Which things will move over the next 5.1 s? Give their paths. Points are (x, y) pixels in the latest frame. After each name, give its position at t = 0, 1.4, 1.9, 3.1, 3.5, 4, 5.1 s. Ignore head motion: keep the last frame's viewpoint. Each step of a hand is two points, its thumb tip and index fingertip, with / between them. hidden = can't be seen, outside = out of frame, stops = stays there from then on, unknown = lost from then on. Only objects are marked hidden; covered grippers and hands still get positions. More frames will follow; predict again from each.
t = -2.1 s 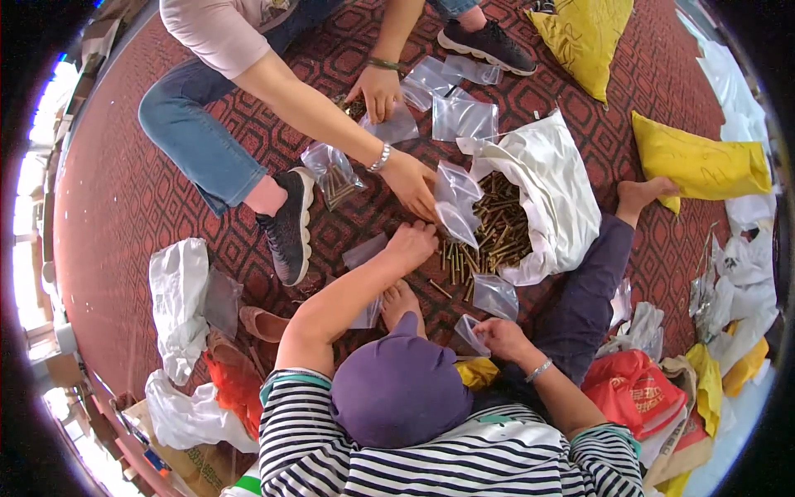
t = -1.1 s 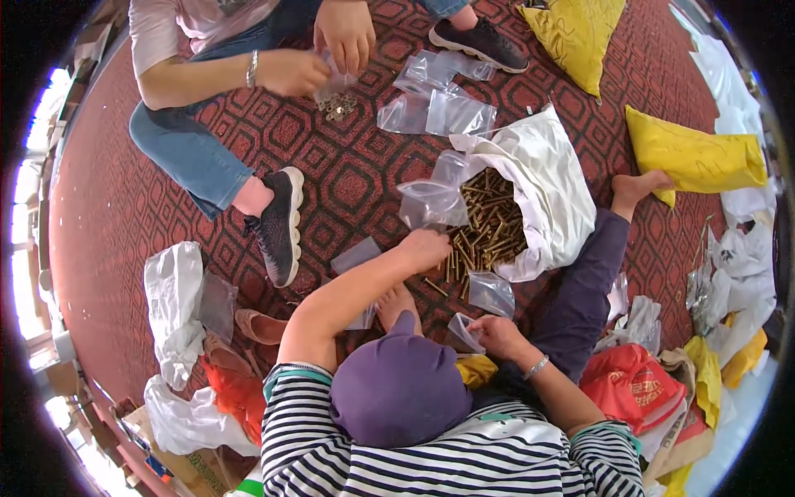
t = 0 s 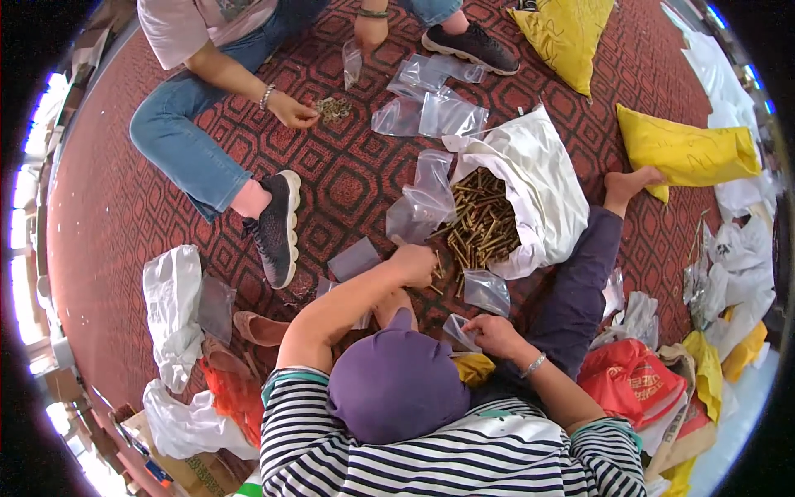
small clear zip bag: (460, 332) (441, 266) (418, 256) (375, 251) (378, 237) (292, 213) (348, 52)
small clear zip bag: (414, 216) (414, 216) (414, 216) (414, 216) (414, 216) (382, 216) (439, 264)
handful of brass bolts: (439, 267) (435, 276) (383, 250) (384, 246) (392, 235) (304, 219) (316, 211)
left hand: (426, 270)/(422, 267) (431, 275)/(430, 277) (386, 234)/(400, 248) (367, 238)/(368, 214) (370, 265)/(369, 235) (306, 231)/(306, 218) (426, 267)/(431, 264)
right hand: (476, 337)/(466, 331) (447, 286)/(440, 262) (431, 280)/(422, 249) (385, 268)/(377, 229) (393, 255)/(385, 219) (383, 245)/(375, 216) (443, 260)/(441, 254)

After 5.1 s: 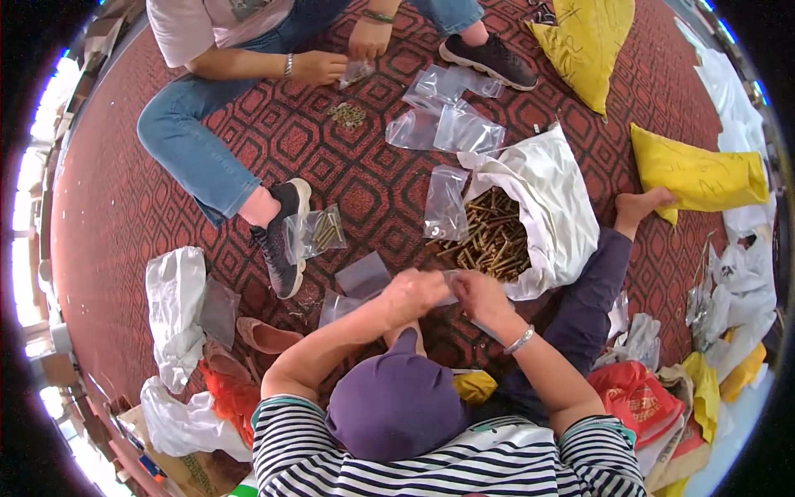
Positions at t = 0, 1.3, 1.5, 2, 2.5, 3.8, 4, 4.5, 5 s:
small clear zip bag: (448, 287) (449, 334) (452, 335) (450, 335) (454, 335) (448, 314) (455, 301) (439, 271) (429, 291)
handful of brass bolts: hidden hidden hidden (445, 254) (419, 249) (439, 269) (431, 266) (432, 308) (416, 274)
left hand: (437, 294)/(442, 292) (467, 233)/(465, 227) (447, 249)/(445, 245) (448, 254)/(438, 245) (439, 251)/(436, 261) (448, 265)/(444, 271) (434, 274)/(430, 280) (439, 312)/(440, 319) (419, 263)/(428, 246)
right hand: (455, 288)/(452, 281) (475, 342)/(464, 324) (477, 343)/(467, 325) (474, 339)/(464, 323) (478, 339)/(467, 325) (473, 323)/(461, 303) (477, 311)/(466, 291) (462, 295)/(453, 267) (438, 300)/(424, 266)

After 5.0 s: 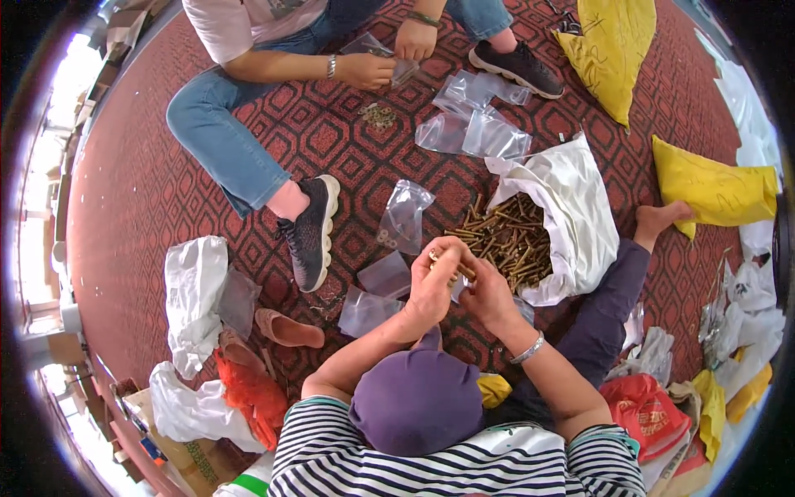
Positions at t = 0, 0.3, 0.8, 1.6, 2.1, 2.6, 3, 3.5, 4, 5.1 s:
small clear zip bag: (458, 285) (463, 272) (410, 254) (418, 51) stops
small clear zip bag: hidden hidden hidden hidden hidden hidden (470, 172) (472, 207) (490, 280) (466, 315)
handful of brass bolts: (451, 265) (458, 269) (412, 259) (359, 217) (359, 217) (359, 217) hidden hidden hidden hidden
left hand: (455, 254)/(464, 238) (453, 253)/(460, 239) (409, 287)/(419, 271) (375, 272)/(370, 253) (438, 198)/(443, 157) (486, 170)/(497, 150) (473, 159)/(479, 136) (479, 219)/(479, 220) (478, 300)/(479, 293) (444, 236)/(454, 225)
right hand: (467, 293)/(457, 259) (459, 283)/(451, 250) (422, 272)/(414, 241) (476, 291)/(473, 276) (473, 285)/(469, 268) (492, 265)/(491, 249) (487, 271)/(486, 253) (513, 247)/(511, 229) (506, 294)/(501, 289) (492, 325)/(482, 316)

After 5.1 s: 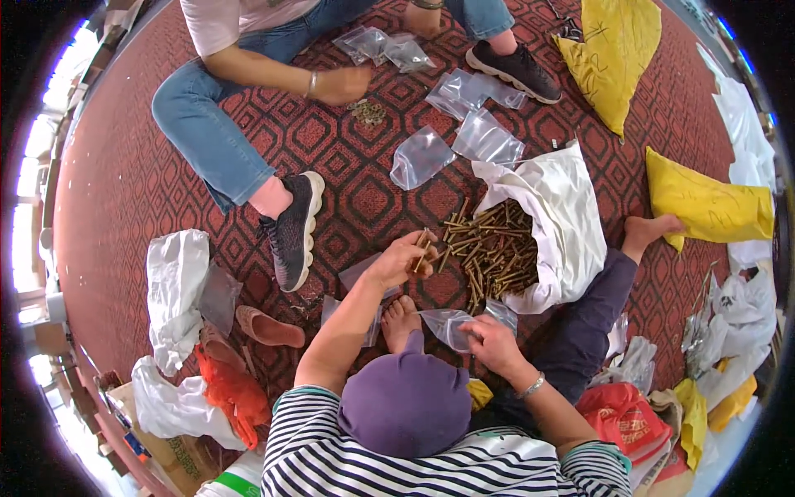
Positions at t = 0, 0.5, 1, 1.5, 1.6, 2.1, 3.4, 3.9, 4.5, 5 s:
small clear zip bag: (447, 328) (449, 331) (452, 327) (450, 321) (452, 320) (443, 323) (438, 327) (450, 324) (459, 310) (451, 283)
handful of brass bolts: (421, 252) (422, 264) (436, 265) (461, 222) (461, 234) (434, 249) (441, 249) (441, 229) (436, 245) (443, 288)
left hand: (426, 246)/(437, 234) (427, 240)/(433, 242) (443, 250)/(440, 247) (462, 232)/(460, 225) (457, 237)/(457, 232) (440, 239)/(450, 235) (440, 244)/(461, 224) (446, 233)/(444, 224) (429, 246)/(427, 241) (454, 284)/(462, 273)
right hand: (473, 338)/(464, 329) (472, 342)/(463, 332) (472, 340)/(463, 330) (473, 338)/(462, 327) (473, 339)/(463, 327) (466, 340)/(455, 330) (463, 341)/(453, 332) (467, 339)/(456, 329) (474, 328)/(463, 310) (463, 304)/(457, 273)

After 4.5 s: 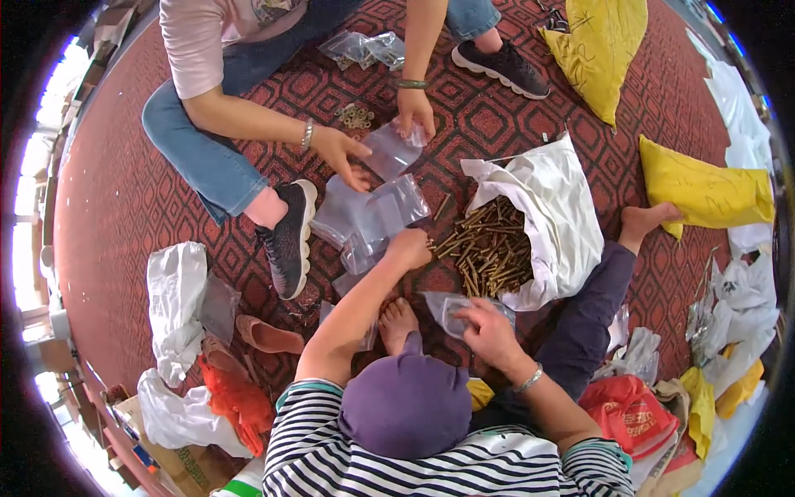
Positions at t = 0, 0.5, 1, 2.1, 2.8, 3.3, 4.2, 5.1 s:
small clear zip bag: (450, 312) (442, 284) (426, 285) (421, 72) stops
small clear zip bag: (407, 199) (407, 199) (407, 199) (392, 199) (451, 279) (452, 312) (463, 339) (456, 338)
handful of brass bolts: (431, 246) (436, 290) (436, 282) hidden hidden hidden hidden hidden
left hand: (425, 248)/(422, 242) (447, 285)/(454, 274) (422, 262)/(439, 254) (423, 226)/(425, 223) (449, 297)/(455, 292) (436, 309)/(437, 306) (449, 243)/(450, 234) (439, 249)/(450, 244)
right hand: (470, 328)/(459, 310) (458, 305)/(451, 274) (427, 292)/(429, 255) (462, 206)/(455, 191) (462, 275)/(454, 257) (472, 303)/(466, 286) (483, 346)/(471, 327) (473, 343)/(459, 328)

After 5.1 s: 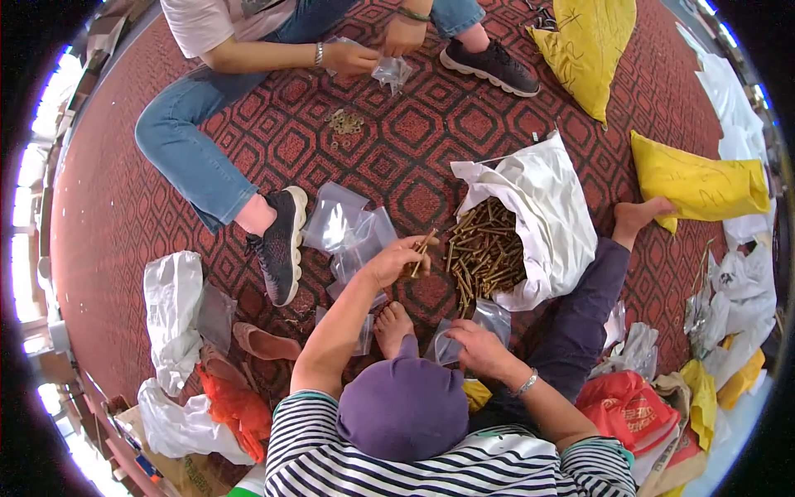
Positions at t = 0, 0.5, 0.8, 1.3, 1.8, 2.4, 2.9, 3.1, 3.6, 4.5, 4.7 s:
small clear zip bag: (445, 343) (444, 341) (447, 342) (444, 345) (445, 339) (441, 339) (441, 338) (432, 331) (424, 279) (393, 220) (407, 157)
handful of brass bolts: (422, 253) (423, 242) (421, 252) (430, 272) (454, 244) (443, 224) (444, 227) (444, 228) (404, 276) (394, 219) (406, 157)
left hand: (423, 255)/(434, 250) (423, 228)/(434, 223) (418, 231)/(425, 229) (429, 245)/(435, 250) (452, 251)/(448, 246) (449, 229)/(453, 230) (461, 222)/(456, 221) (434, 234)/(427, 237) (410, 270)/(414, 260) (346, 249)/(350, 232) (357, 275)/(356, 255)
right hand: (461, 347)/(447, 333) (461, 344)/(447, 332) (463, 346)/(450, 334) (460, 349)/(449, 339) (459, 347)/(448, 336) (453, 350)/(440, 337) (458, 343)/(443, 328) (455, 335)/(440, 315) (429, 286)/(417, 258) (413, 228)/(395, 204) (423, 169)/(411, 154)

